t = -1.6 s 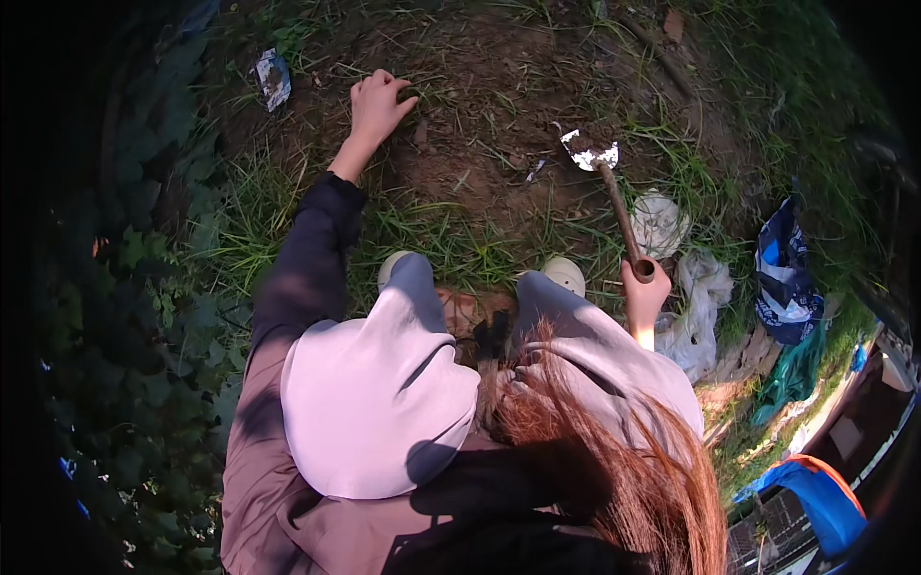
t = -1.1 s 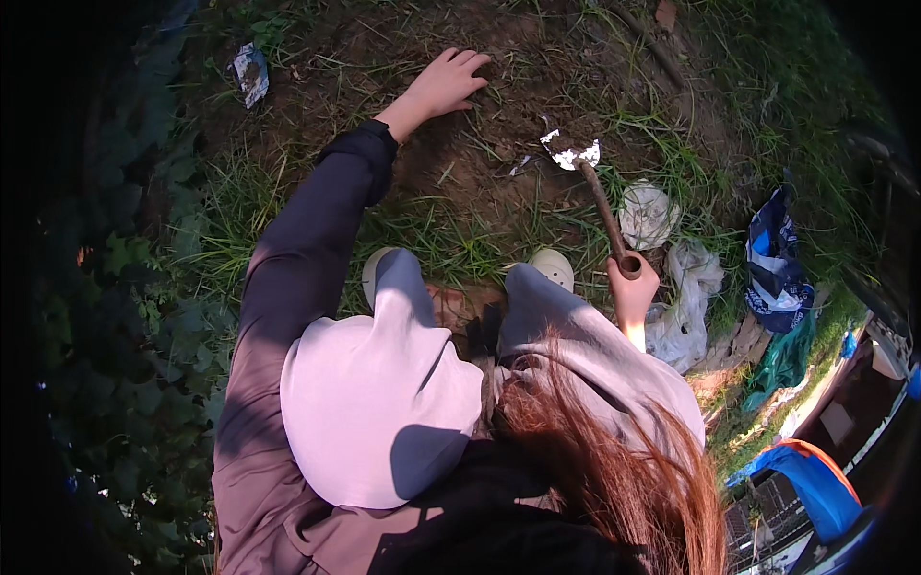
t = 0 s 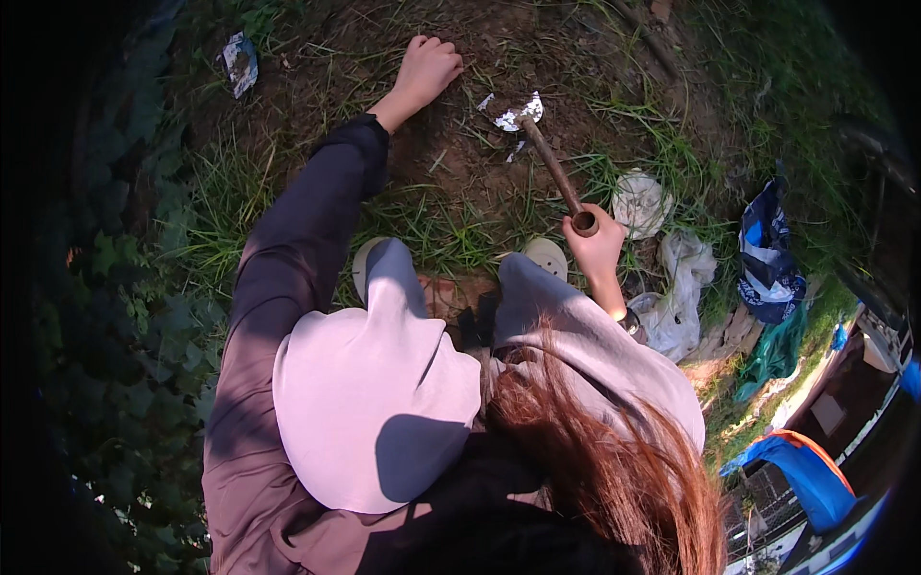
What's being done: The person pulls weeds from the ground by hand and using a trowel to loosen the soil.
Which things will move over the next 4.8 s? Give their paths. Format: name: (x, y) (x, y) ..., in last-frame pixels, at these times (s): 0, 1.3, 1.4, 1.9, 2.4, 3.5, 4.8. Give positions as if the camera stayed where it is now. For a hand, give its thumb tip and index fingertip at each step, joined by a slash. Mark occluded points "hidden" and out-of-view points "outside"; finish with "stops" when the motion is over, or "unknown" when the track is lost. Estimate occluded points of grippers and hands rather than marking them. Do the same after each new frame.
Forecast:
metal hand trowel: (541, 145) (509, 100) (521, 108) (559, 133) (554, 129) stops
left hand: (460, 68)/(457, 66) (452, 48)/(446, 45) (448, 47)/(442, 44) (408, 47)/(402, 44) (398, 63)/(385, 36) (364, 87)/(340, 66) (387, 67)/(360, 41)
right hand: (564, 216)/(577, 207) (527, 166)/(531, 171) (538, 175)/(544, 176) (585, 201)/(595, 190) (581, 194)/(591, 185) stops

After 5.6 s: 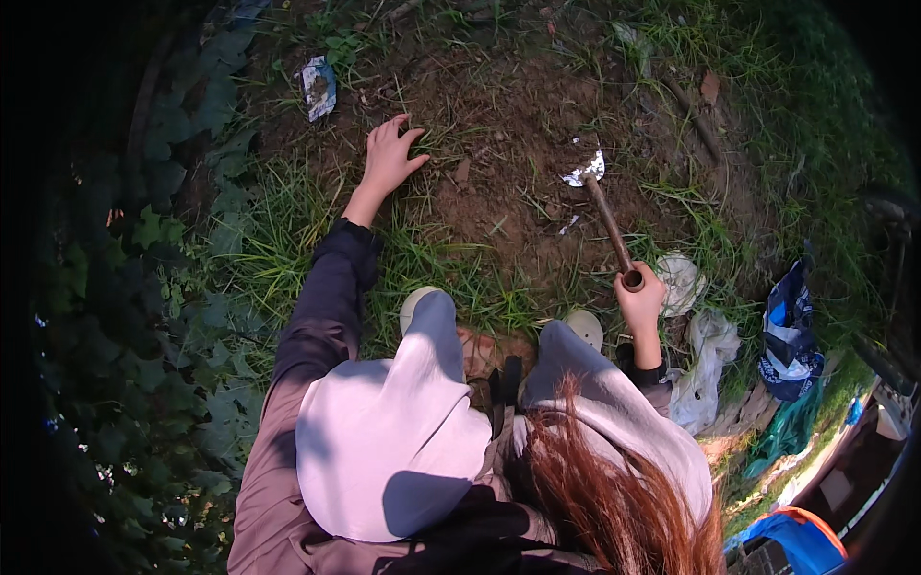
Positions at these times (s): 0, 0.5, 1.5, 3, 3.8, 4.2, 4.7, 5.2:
bunch of grassy weeds: hidden hidden (396, 143) hidden hidden (335, 146) (380, 126) (376, 133)
left hand: (422, 150)/(420, 128) (423, 140)/(427, 129) (404, 146)/(393, 140) (394, 167)/(369, 149) (373, 171)/(362, 160) (345, 145)/(334, 143) (389, 139)/(371, 127) (385, 142)/(366, 133)

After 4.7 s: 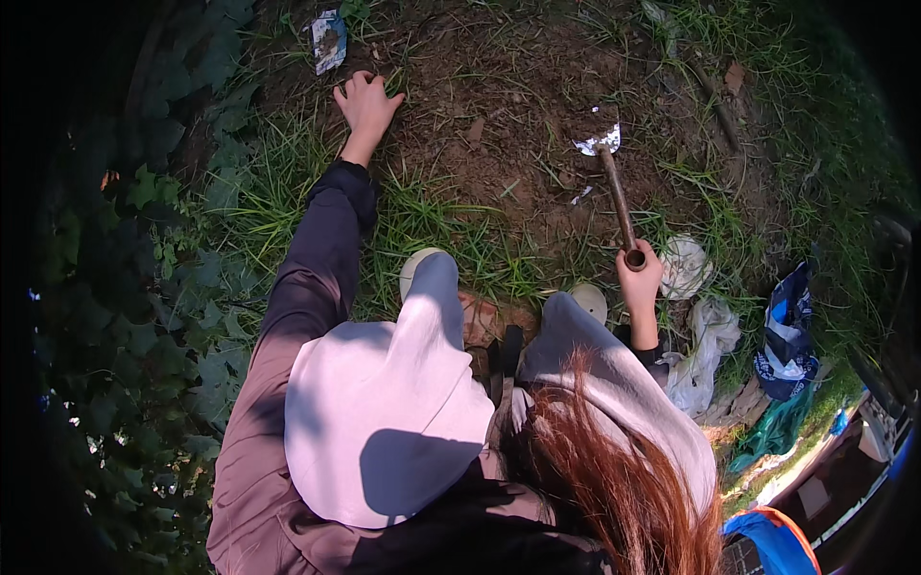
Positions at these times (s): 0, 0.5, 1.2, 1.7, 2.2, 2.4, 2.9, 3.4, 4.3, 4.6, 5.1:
metal hand trowel: (614, 180) (614, 180) (615, 179) (616, 179) (614, 179) (613, 179) (610, 180) (613, 180) (600, 119) (581, 109) (572, 112)
bunch of grassy weeds: (389, 82) (384, 89) (375, 86) (390, 79) (390, 79) (386, 77) (481, 72) (438, 70) (258, 415) hidden hidden
left hand: (397, 95)/(379, 83) (393, 99)/(374, 89) (380, 98)/(362, 89) (390, 94)/(379, 78) (391, 96)/(378, 81) (391, 88)/(378, 75) (471, 80)/(476, 58) (430, 83)/(424, 71) (268, 427)/(261, 427) (335, 473)/(331, 480) (281, 406)/(264, 406)
right hand: (620, 251)/(628, 244) (621, 251)/(629, 245) (623, 250)/(630, 244) (623, 251)/(631, 245) (622, 251)/(629, 244) (621, 251)/(628, 244) (614, 254)/(623, 248) (615, 253)/(624, 248) (626, 183)/(631, 180) (615, 162)/(618, 166) (616, 182)/(621, 176)

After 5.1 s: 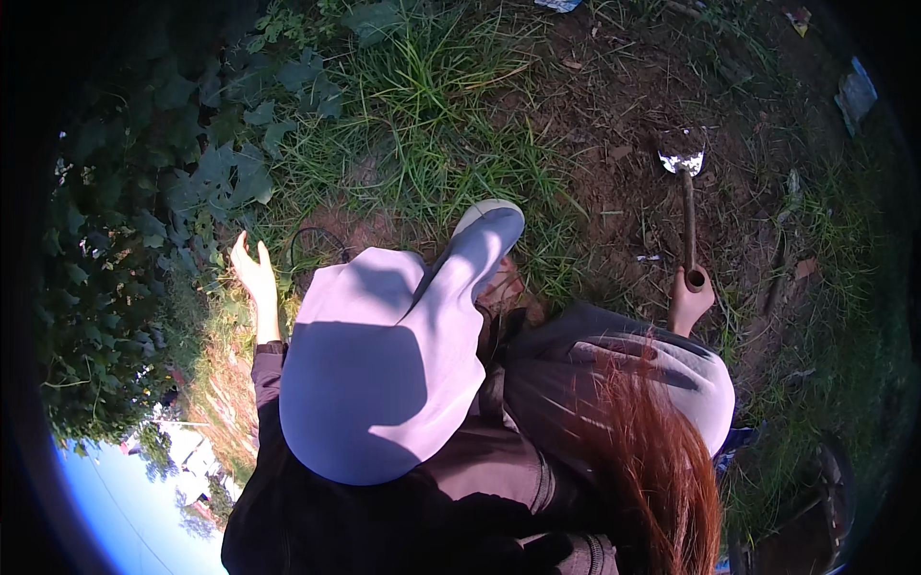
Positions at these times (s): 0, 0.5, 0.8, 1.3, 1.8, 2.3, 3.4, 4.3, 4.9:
metal hand trowel: (688, 197) (662, 224) (652, 229) (644, 226) (640, 233) (679, 270) (733, 219) (706, 219) (652, 225)
small green weed tuft: hidden hidden hidden hidden hidden hidden hidden (714, 166) (650, 174)
left hand: (262, 243)/(246, 232) (519, 131)/(536, 101) (481, 93)/(500, 70) (518, 72)/(532, 51) (523, 64)/(525, 61) (514, 80)/(514, 78) (567, 145)/(576, 132) (613, 161)/(638, 134) (624, 146)/(630, 144)
right hand: (678, 269)/(684, 268) (648, 297)/(657, 295) (633, 300)/(644, 299) (624, 293)/(637, 291) (620, 299)/(634, 297) (643, 326)/(654, 327) (712, 252)/(706, 259) (683, 274)/(688, 277) (640, 297)/(651, 295)

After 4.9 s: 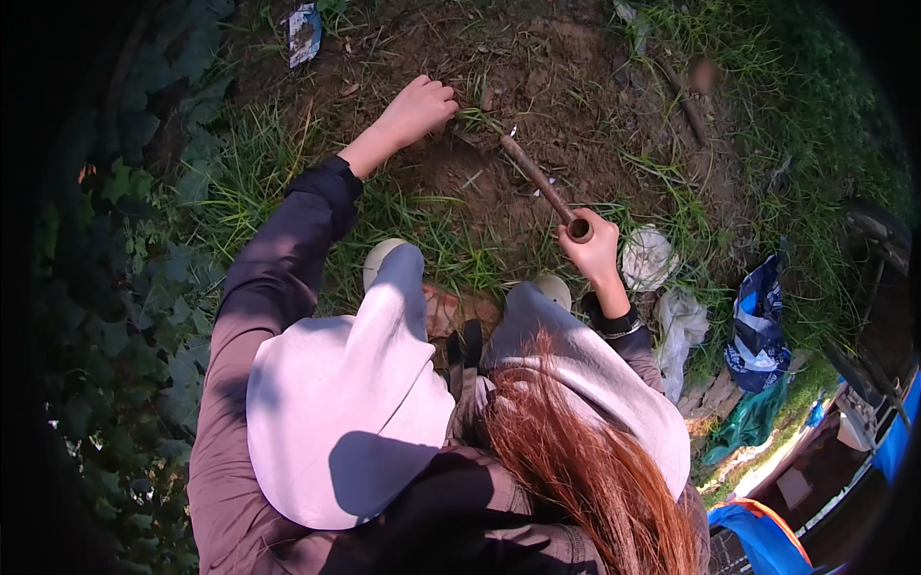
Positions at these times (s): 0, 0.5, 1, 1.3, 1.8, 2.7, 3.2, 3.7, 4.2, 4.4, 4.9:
metal hand trowel: (521, 158) (548, 152) (616, 151) (557, 170) (566, 120) (598, 156) (590, 157) (589, 157) (588, 158) (583, 156) (598, 164)
small green weed tuft: (482, 118) (464, 100) (475, 186) (478, 224) (480, 213) (513, 89) (511, 93) (513, 83) (511, 80) (512, 76) (532, 100)
left hand: (445, 115)/(449, 109) (438, 104)/(437, 99) (459, 195)/(461, 188) (461, 233)/(463, 228) (463, 216)/(463, 210) (499, 76)/(516, 58) (483, 92)/(517, 71) (500, 79)/(526, 58) (495, 79)/(520, 49) (495, 72)/(507, 62) (509, 95)/(516, 90)
right hand: (560, 229)/(570, 219) (575, 232)/(586, 223) (621, 234)/(634, 230) (583, 244)/(593, 236) (600, 185)/(586, 192) (604, 231)/(613, 229) (601, 229)/(609, 228) (598, 228)/(606, 226) (585, 224)/(593, 222) (576, 225)/(584, 224) (603, 227)/(610, 231)

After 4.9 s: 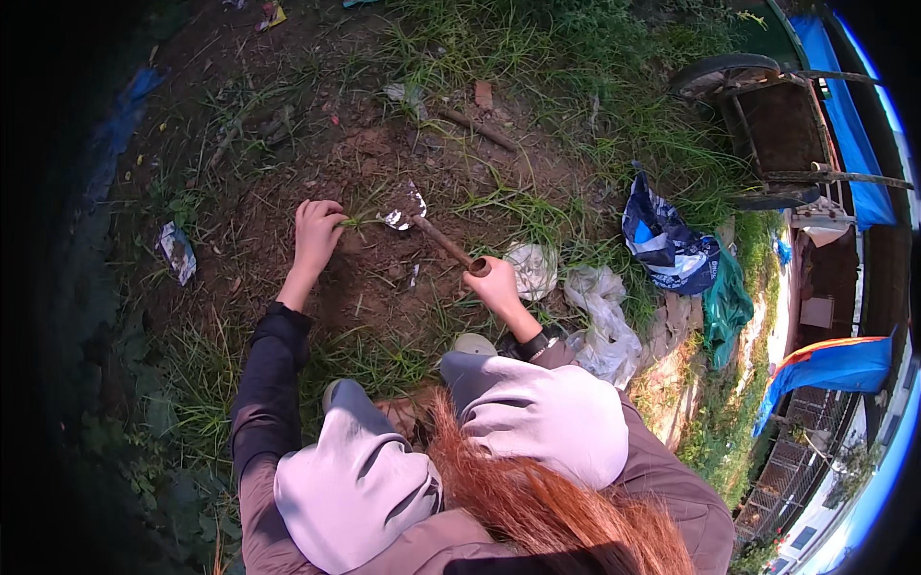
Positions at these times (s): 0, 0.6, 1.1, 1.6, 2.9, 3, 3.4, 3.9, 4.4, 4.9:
metal hand trowel: (432, 233) (459, 224) (433, 213) (466, 160) (429, 175) (423, 166) (417, 125) (397, 148) (369, 271) (375, 279)
small green weed tuft: (357, 220) (371, 296) (368, 307) (364, 303) (365, 311) (358, 316) (347, 312) (350, 299) hidden hidden
crumpled clear plastic scrap: (404, 96) (404, 96) (404, 96) (404, 96) (404, 96) (404, 96) (404, 96) (362, 107) (319, 241) (323, 256)
small weed clump with soil: hidden hidden hidden hidden hidden hidden (392, 109) (368, 129) (348, 202) (332, 294)
left hand: (340, 228)/(342, 221) (359, 308)/(357, 298) (355, 317)/(354, 305) (353, 315)/(351, 304) (354, 326)/(353, 311) (349, 329)/(348, 315) (335, 324)/(334, 310) (336, 311)/(337, 295) (322, 275)/(331, 252) (300, 298)/(303, 296)
right hand: (466, 276)/(474, 274) (481, 266)/(491, 271) (473, 261)/(479, 255) (484, 206)/(492, 209) (445, 210)/(452, 216) (439, 200)/(445, 202) (432, 154)/(438, 159) (438, 189)/(444, 195) (431, 292)/(430, 279) (438, 299)/(437, 287)

